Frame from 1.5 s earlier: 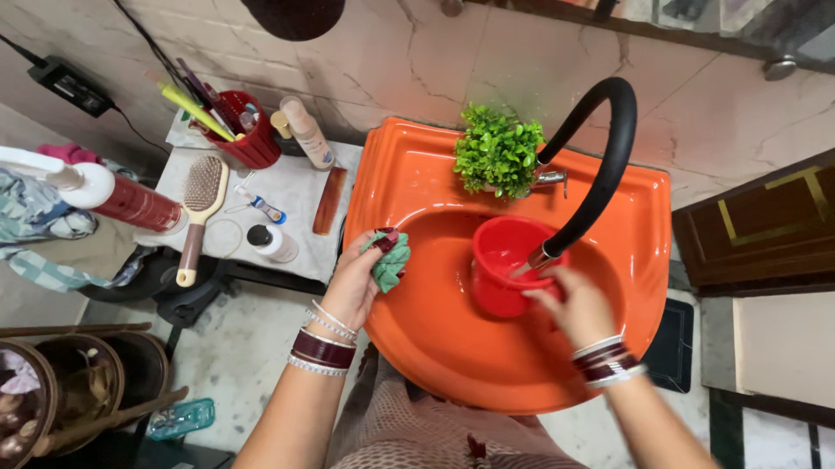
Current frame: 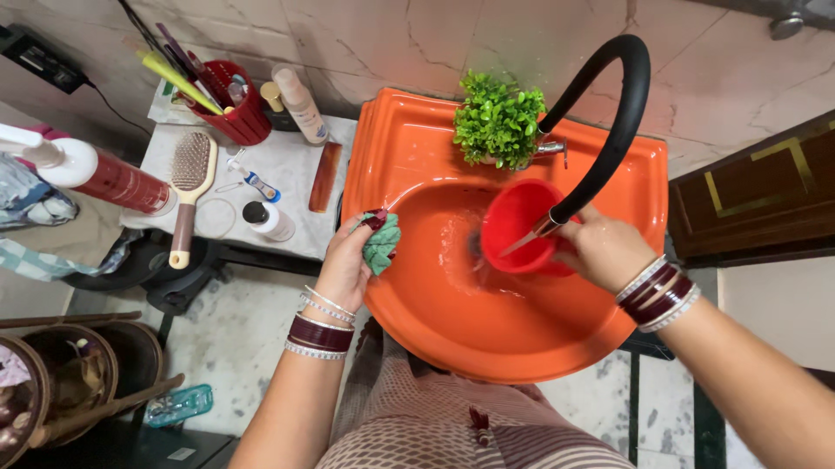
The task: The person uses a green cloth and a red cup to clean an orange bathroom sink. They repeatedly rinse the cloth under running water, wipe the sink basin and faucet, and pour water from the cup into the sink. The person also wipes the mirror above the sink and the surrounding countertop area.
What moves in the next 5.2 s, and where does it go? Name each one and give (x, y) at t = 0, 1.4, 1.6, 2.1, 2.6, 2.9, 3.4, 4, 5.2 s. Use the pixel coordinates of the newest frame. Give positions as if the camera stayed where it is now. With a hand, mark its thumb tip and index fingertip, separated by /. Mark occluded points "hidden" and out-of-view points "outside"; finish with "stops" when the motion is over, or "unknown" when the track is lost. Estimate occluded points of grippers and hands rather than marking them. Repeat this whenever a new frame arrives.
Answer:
green cloth: (381, 242) (500, 226) (515, 214) (542, 231) (599, 253) (628, 240) hidden hidden (671, 343)
red plastic mug: (524, 228) (490, 235) stops
left hand: (375, 220)/(382, 217) (490, 219)/(512, 222) (498, 222)/(517, 220) (522, 224)/(543, 229) (591, 289)/(579, 259) (512, 272)/(520, 259) (462, 257)/(466, 248) (464, 252)/(465, 247) (600, 351)/(623, 310)
right hand: (559, 256)/(548, 231) (499, 237)/(509, 207) (514, 213)/(513, 196) (533, 225)/(524, 217) (593, 237)/(579, 232) (618, 214)/(612, 229) (643, 191)/(640, 230) (651, 190)/(642, 227) (746, 370)/(748, 339)

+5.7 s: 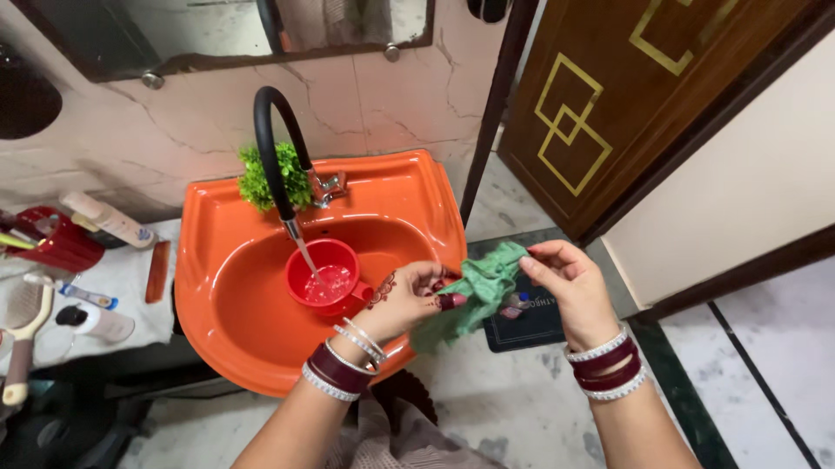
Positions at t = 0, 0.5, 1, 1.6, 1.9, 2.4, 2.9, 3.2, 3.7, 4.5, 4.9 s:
green cloth: (478, 289) (472, 299) (471, 280) (457, 196) (455, 193) (466, 244) (457, 295) (451, 270) (428, 341) (223, 354) (191, 294)
left hand: (453, 297)/(454, 278) (520, 299)/(531, 292) (442, 272)/(439, 253) (445, 229)/(437, 203) (440, 225)/(434, 205) (440, 224)/(437, 203) (416, 243)/(415, 224) (359, 321)/(357, 308) (277, 364)/(284, 354) (126, 437)/(142, 419) outside/(126, 463)
right hand: (526, 262)/(526, 252) (522, 318)/(506, 305) (450, 290)/(462, 271) (450, 209)/(445, 194) (451, 198)/(447, 186) (457, 268)/(459, 238) (442, 320)/(437, 297) (453, 305)/(436, 276) (430, 381)/(410, 346) (219, 391)/(223, 367) (167, 337)/(190, 322)

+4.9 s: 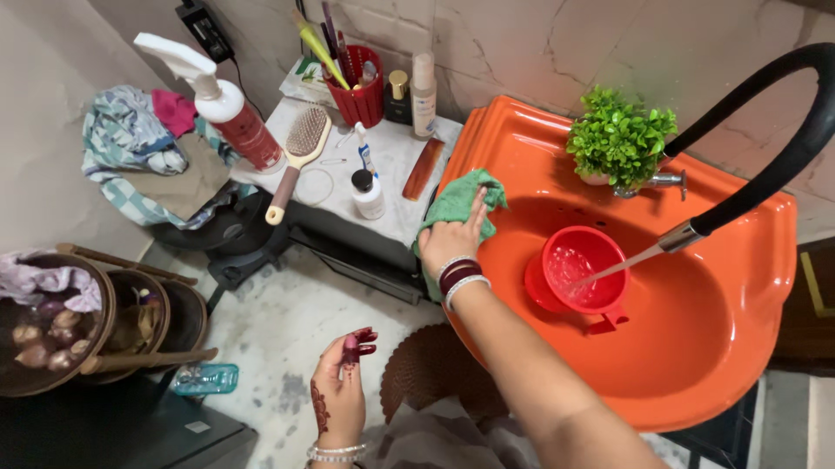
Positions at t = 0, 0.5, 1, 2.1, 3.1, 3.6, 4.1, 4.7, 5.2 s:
green cloth: (463, 203) (439, 226) (463, 333) (527, 289) (460, 228) (459, 172) (466, 148) (461, 243) (461, 295)
left hand: (355, 343)/(365, 330) (360, 352)/(372, 339) (357, 363)/(370, 349) (414, 307)/(431, 300) (381, 261)/(394, 251) (361, 295)/(368, 273) (356, 299)/(364, 281) (353, 323)/(361, 302) (369, 332)/(382, 316)
right hand: (424, 230)/(441, 227) (430, 257)/(438, 249) (476, 375)/(471, 362) (537, 270)/(526, 257) (418, 269)/(451, 219) (465, 177)/(454, 160) (447, 179)/(450, 178) (460, 240)/(467, 224) (448, 326)/(466, 286)

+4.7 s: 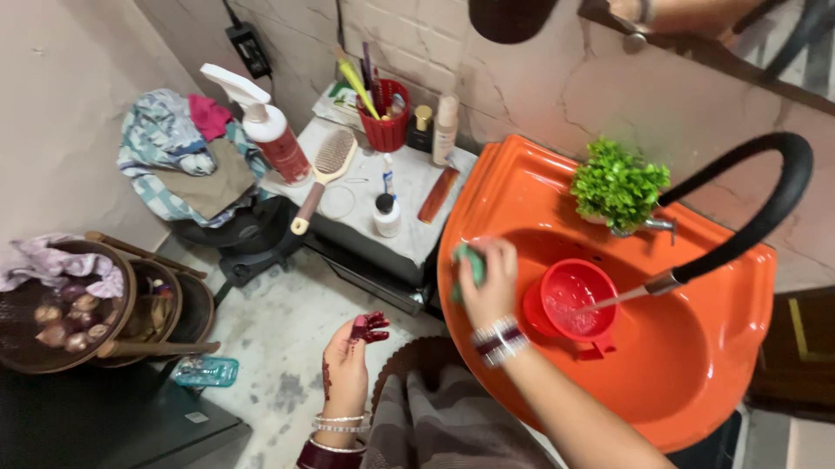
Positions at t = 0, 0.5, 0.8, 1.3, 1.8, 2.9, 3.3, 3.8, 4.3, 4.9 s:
green cloth: (468, 267) (464, 314) (536, 402) (686, 397) outside (764, 264) (718, 184) outside outside (776, 138)
left hand: (364, 333)/(373, 314) (379, 343)/(391, 329) (410, 346)/(424, 336) (453, 333)/(469, 330) (556, 274)/(565, 264) (603, 207)/(614, 213) (632, 187)/(645, 196) (623, 172)/(634, 186) (607, 175)/(615, 189) (574, 182)/(579, 187)
right hand: (468, 264)/(475, 250) (449, 342)/(469, 306) (537, 429)/(529, 391) (705, 439)/(689, 395) outside (776, 282)/(743, 273) (696, 209)/(694, 192) outside outside (744, 167)/(744, 130)

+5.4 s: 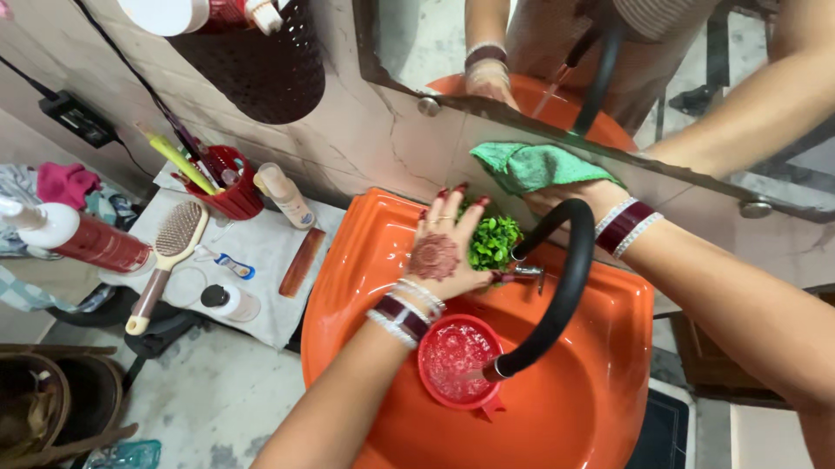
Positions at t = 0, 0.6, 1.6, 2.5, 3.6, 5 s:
green cloth: (538, 165) (491, 213) (480, 187) (435, 179) (468, 212) (455, 204)
small green potted plant: (488, 238) (467, 264) (475, 257) (461, 249) (442, 309) (480, 338)
left hand: (494, 274)/(483, 199) (462, 306)/(454, 258) (465, 241)/(477, 214) (436, 196)/(396, 161) (400, 146)/(438, 175) (441, 237)/(462, 203)
right hand: (538, 202)/(526, 189) (512, 252)/(484, 229) (513, 240)/(492, 217) (552, 295)/(551, 287) (479, 348)/(496, 311) (520, 314)/(489, 307)

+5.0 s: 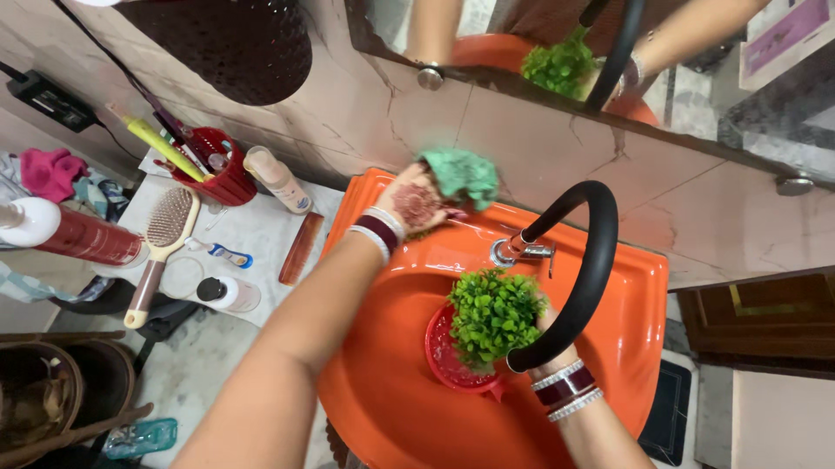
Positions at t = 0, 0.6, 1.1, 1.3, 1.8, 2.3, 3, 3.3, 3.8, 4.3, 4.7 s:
green cloth: (462, 176) (363, 175) (343, 165) (335, 210) (327, 285) (297, 308) (350, 335) (366, 324) (386, 329) (370, 338) (377, 351)
small green potted plant: (496, 317) (468, 221) (467, 239) (463, 237) stops
small green plant sprig: hidden (400, 224) (400, 224) (400, 224) (400, 224) (367, 262) (478, 180) (480, 180) hidden hidden hidden
left hand: (449, 212)/(469, 175) (379, 206)/(369, 188) (377, 209)/(343, 166) (367, 259)/(338, 221) (328, 339)/(316, 297) (278, 377)/(286, 310) (352, 343)/(343, 300) (362, 342)/(364, 304) (382, 339)/(386, 304) (358, 358)/(367, 319) (359, 356)/(364, 325)
right hand: (536, 289)/(503, 283) (504, 247)/(496, 235) (519, 267)/(506, 257) (504, 321)/(500, 311) (395, 280)/(390, 252) (379, 266)/(383, 265) (505, 173)/(508, 169) (502, 188)/(506, 184) (493, 227)/(504, 191) (462, 342)/(458, 321) (444, 304)/(437, 271)

